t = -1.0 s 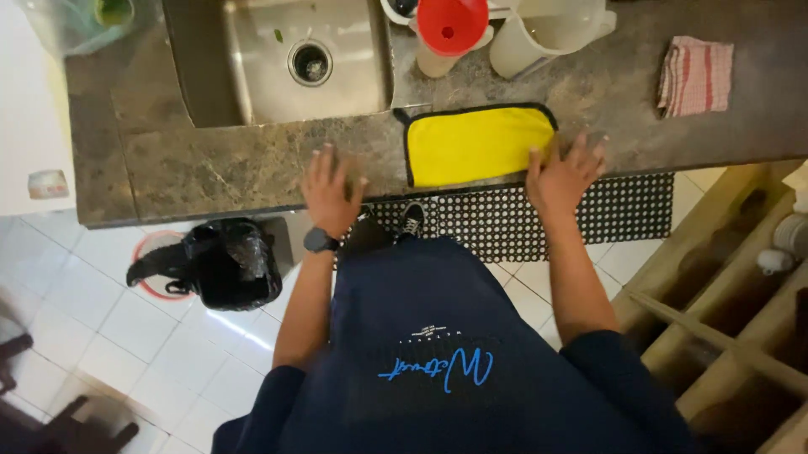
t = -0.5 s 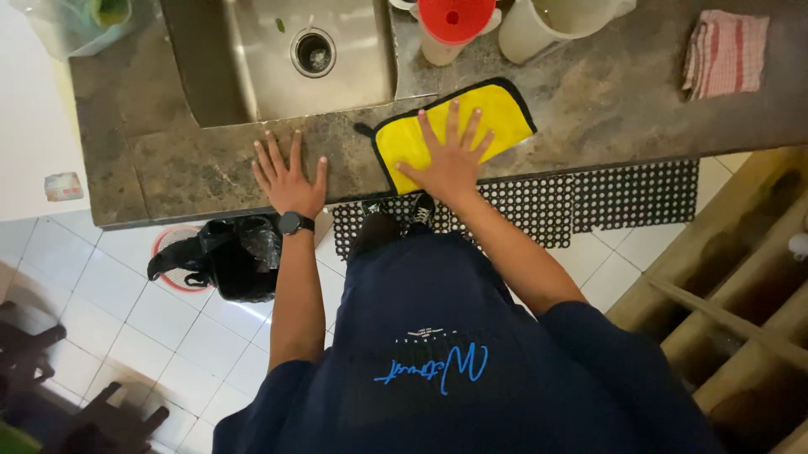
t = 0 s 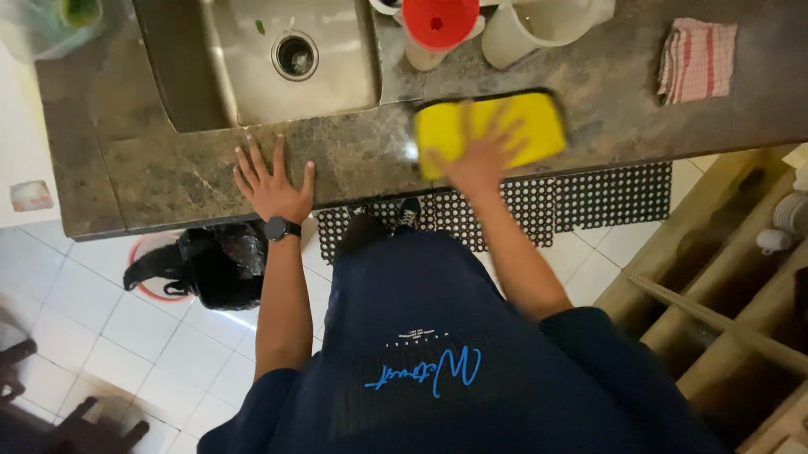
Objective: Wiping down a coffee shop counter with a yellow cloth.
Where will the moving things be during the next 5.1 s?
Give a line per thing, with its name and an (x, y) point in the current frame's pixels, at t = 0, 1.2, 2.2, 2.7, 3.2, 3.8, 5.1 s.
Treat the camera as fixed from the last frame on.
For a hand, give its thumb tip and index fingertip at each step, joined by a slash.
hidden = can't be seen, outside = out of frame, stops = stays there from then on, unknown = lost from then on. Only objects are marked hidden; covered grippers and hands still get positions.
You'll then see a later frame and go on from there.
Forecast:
yellow cloth with black trim: (489, 132) (506, 135) (507, 132) (516, 131) (417, 152) (405, 149) (379, 158)
left hand: (310, 159)/(281, 135) (306, 161)/(279, 140) (300, 159)/(275, 138) (296, 162)/(270, 138) (287, 164)/(259, 140) (237, 179)/(209, 159) (231, 179)/(208, 160)
right hand: (428, 149)/(464, 105) (452, 147)/(489, 104) (452, 131)/(525, 98) (468, 119)/(540, 95) (356, 160)/(410, 115) (352, 161)/(400, 124) (332, 166)/(373, 134)

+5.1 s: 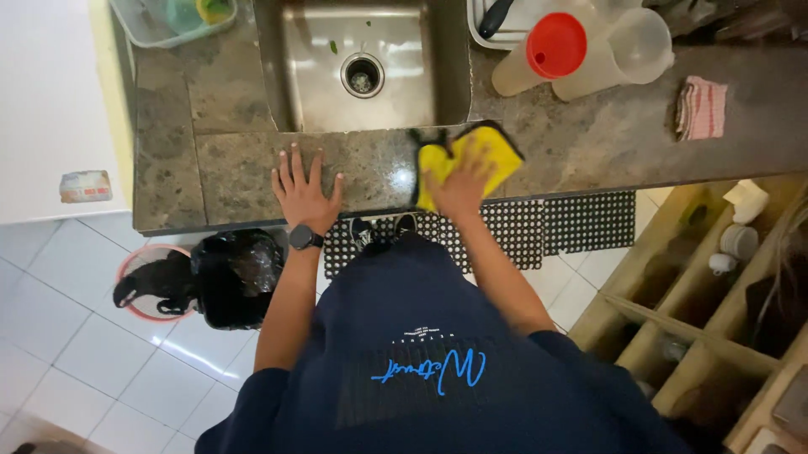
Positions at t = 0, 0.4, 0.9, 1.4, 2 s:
yellow cloth with black trim: (466, 166) (535, 163) (491, 167) (514, 159) (531, 156)
right hand: (428, 169)/(467, 144) (507, 156)/(543, 144) (459, 175)/(487, 147) (473, 156)/(511, 149) (494, 148)/(521, 151)

